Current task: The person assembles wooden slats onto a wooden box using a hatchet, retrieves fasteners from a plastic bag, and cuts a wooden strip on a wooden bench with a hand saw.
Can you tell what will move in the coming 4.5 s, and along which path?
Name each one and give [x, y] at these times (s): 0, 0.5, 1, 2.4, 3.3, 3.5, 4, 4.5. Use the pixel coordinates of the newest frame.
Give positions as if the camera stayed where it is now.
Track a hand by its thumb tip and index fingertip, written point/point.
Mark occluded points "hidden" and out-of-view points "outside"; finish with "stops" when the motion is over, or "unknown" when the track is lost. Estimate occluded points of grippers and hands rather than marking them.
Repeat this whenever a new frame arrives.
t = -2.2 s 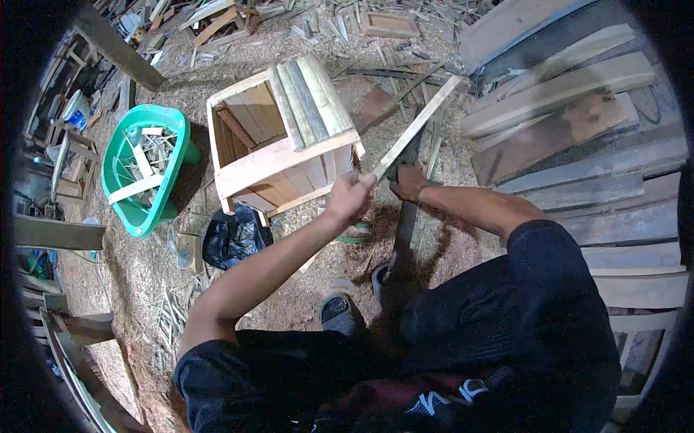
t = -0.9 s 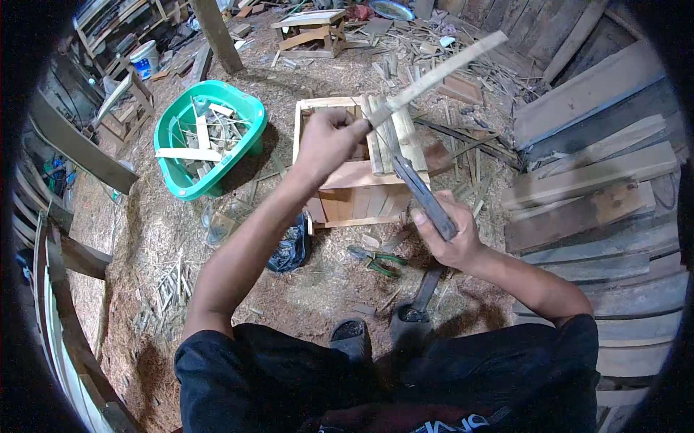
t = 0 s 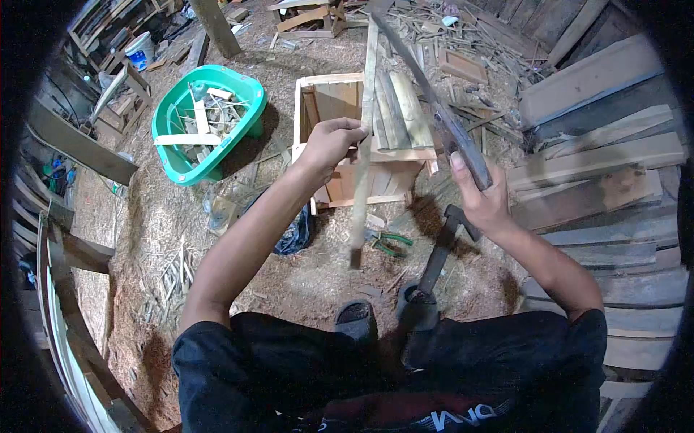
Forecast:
long thin wooden strip: [365, 135] [366, 155] [369, 162] [383, 191] [377, 184] stops
hand saw with dark handle: [438, 106] [432, 125] [430, 128] [421, 138] [426, 137] [426, 139] [419, 141] [429, 135]
left hand: [367, 129]/[368, 131] [364, 133]/[360, 127] [363, 134]/[361, 129] [379, 179]/[364, 136] [368, 165]/[366, 136] [368, 160]/[366, 135] [369, 155]/[370, 132] [368, 141]/[366, 147]
right hand: [455, 161]/[450, 165] [451, 172]/[446, 174] [448, 174]/[442, 171] [439, 178]/[442, 191] [445, 177]/[440, 179] [444, 179]/[442, 188] [438, 181]/[439, 190] [444, 177]/[443, 187]

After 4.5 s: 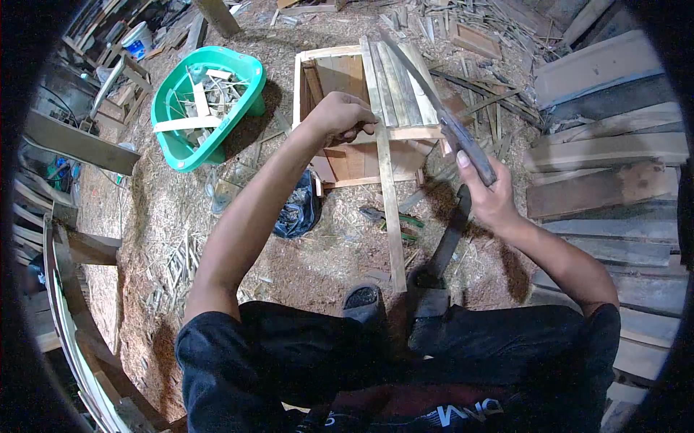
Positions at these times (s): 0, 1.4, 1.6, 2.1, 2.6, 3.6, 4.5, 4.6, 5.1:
long thin wooden strip: [385, 160] [283, 5] outside hidden hidden [73, 366] [82, 363] stops
hand saw with dark handle: [442, 111] [332, 10] outside hidden hidden [56, 343] [71, 358] stops
left hand: [374, 117]/[372, 124] [283, 11]/[288, 13] outside unknown
right hand: [460, 160]/[458, 169] [368, 24]/[372, 24] outside unknown

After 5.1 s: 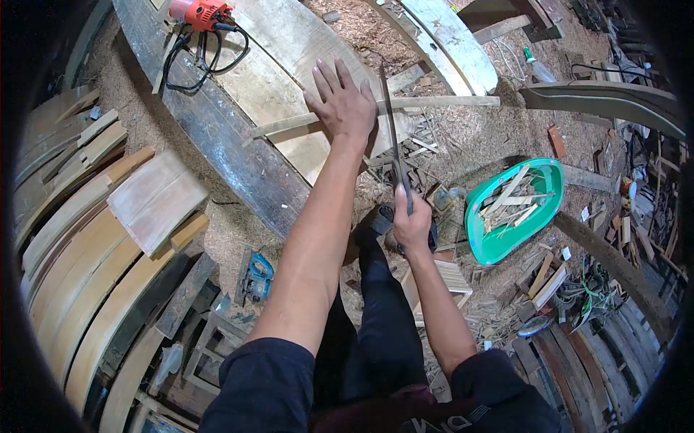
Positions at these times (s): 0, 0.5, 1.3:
hand saw with dark handle: [396, 149] [393, 131] [391, 128]
right hand: [400, 184]/[399, 202] [399, 174]/[396, 188] [397, 166]/[396, 179]

